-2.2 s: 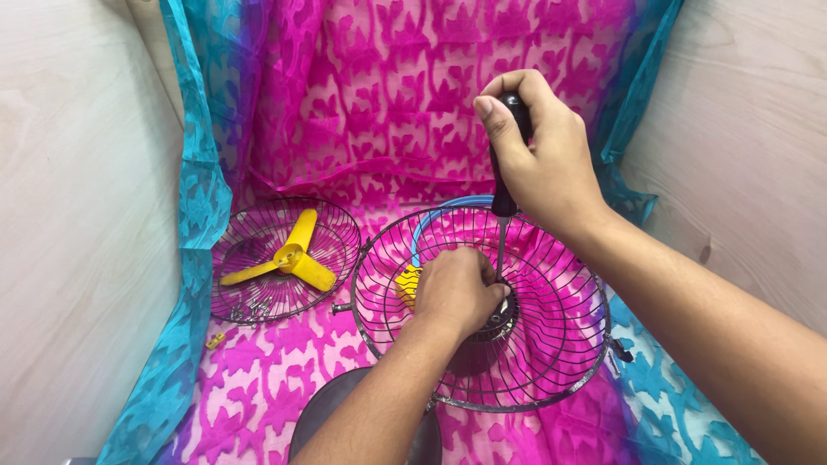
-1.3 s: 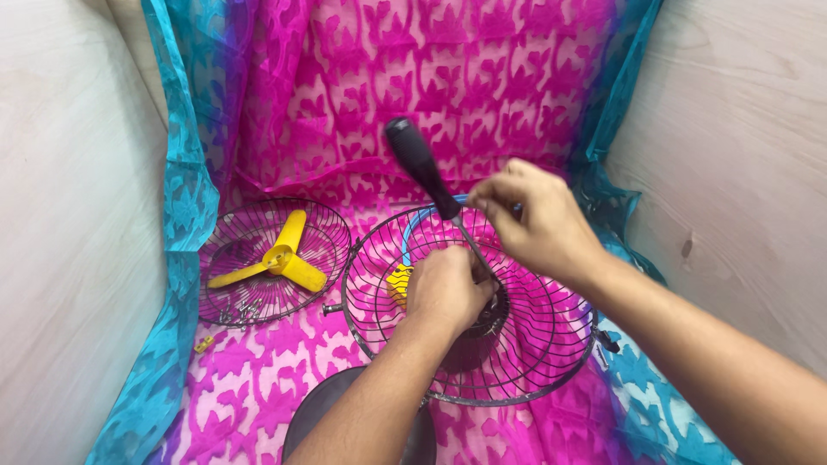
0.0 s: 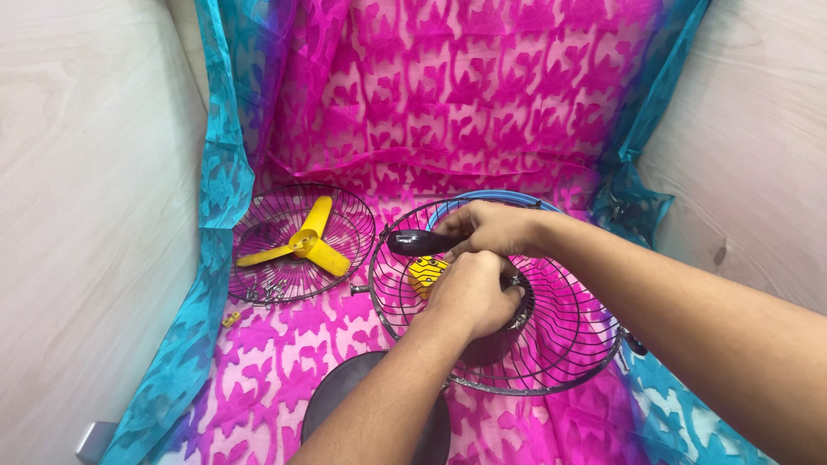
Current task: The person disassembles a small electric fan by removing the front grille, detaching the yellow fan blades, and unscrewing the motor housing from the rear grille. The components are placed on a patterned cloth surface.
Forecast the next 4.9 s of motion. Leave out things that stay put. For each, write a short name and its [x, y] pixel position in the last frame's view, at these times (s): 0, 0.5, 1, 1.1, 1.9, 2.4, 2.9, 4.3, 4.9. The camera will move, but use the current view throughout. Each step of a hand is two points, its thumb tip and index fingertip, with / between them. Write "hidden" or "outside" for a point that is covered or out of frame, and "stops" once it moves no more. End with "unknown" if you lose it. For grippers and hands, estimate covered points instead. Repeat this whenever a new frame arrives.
black-handled screwdriver: [446, 244] [521, 137] [536, 168] [535, 172] [540, 183] [537, 180] [535, 183] stops
right hand: [450, 258]/[431, 243] [503, 155]/[527, 89] [519, 178]/[581, 61] [518, 179]/[577, 64] [513, 167]/[578, 86] [516, 153]/[569, 86] [507, 149]/[537, 84] [521, 106]/[530, 85] [511, 107]/[521, 89]

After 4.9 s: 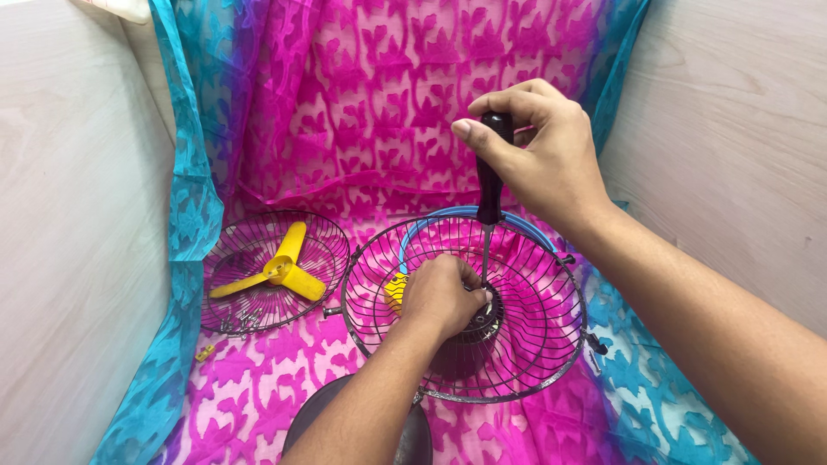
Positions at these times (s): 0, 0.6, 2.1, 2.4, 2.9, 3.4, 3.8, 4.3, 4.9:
right hand: [466, 128]/[475, 111] [478, 124]/[471, 116] [502, 115]/[476, 112] [476, 130]/[478, 115] [475, 133]/[476, 117] [483, 130]/[482, 113] [500, 125]/[482, 101] [496, 123]/[491, 109] [497, 122]/[488, 107]

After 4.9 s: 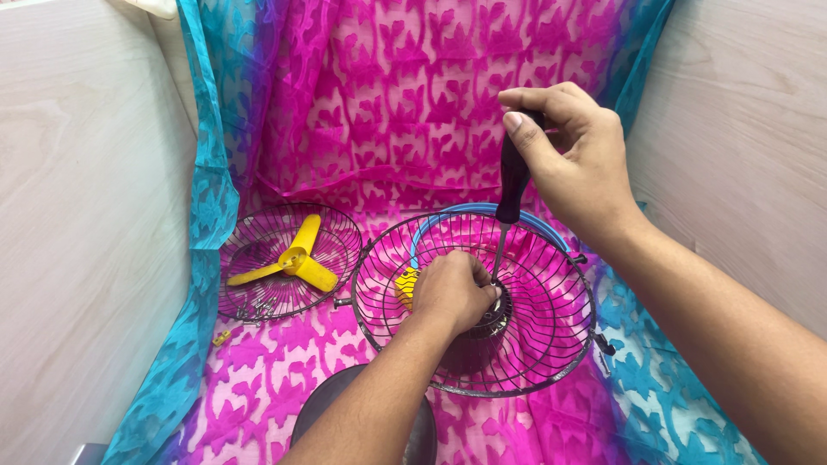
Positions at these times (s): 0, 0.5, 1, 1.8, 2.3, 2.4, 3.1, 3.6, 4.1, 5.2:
right hand: [514, 117]/[505, 101] [508, 115]/[506, 106] [508, 115]/[509, 108] [510, 118]/[501, 102] [500, 128]/[501, 104] [508, 125]/[505, 97] [519, 119]/[505, 99] [513, 122]/[505, 99] [518, 124]/[511, 100] [504, 141]/[513, 108]

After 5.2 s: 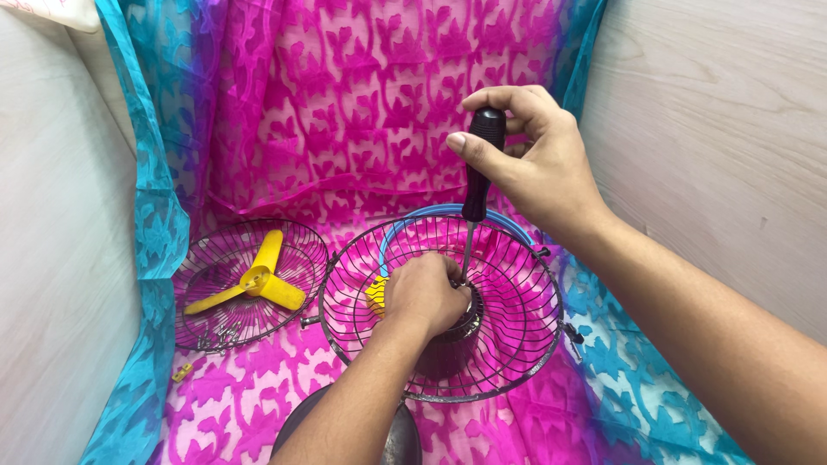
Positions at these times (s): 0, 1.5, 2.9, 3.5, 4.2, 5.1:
right hand: [461, 142]/[468, 108] [458, 132]/[468, 106] [466, 127]/[468, 109] [474, 123]/[479, 101] [479, 120]/[479, 95] [477, 116]/[477, 98]

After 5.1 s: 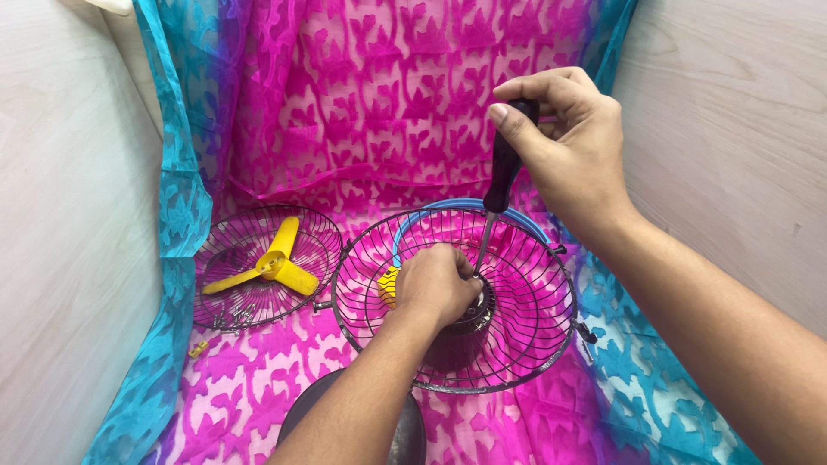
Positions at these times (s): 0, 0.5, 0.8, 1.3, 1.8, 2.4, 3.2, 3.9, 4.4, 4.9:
right hand: [498, 110]/[499, 92] [489, 116]/[494, 86] [488, 116]/[494, 91] [492, 115]/[495, 97] [493, 116]/[498, 94] [490, 120]/[498, 89] [490, 118]/[496, 96] [498, 109]/[488, 88] [491, 117]/[493, 84] [481, 119]/[492, 93]

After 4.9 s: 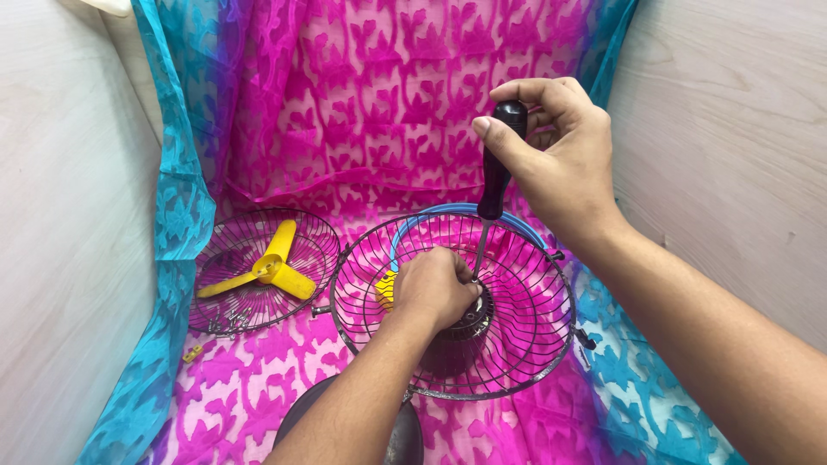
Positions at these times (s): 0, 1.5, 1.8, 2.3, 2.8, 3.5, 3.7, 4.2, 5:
right hand: [482, 122]/[493, 97] [500, 118]/[500, 88] [485, 127]/[494, 86] [484, 126]/[497, 94] [494, 120]/[501, 90] [508, 115]/[506, 88] [495, 118]/[508, 95] [494, 120]/[507, 98] [505, 116]/[503, 95]

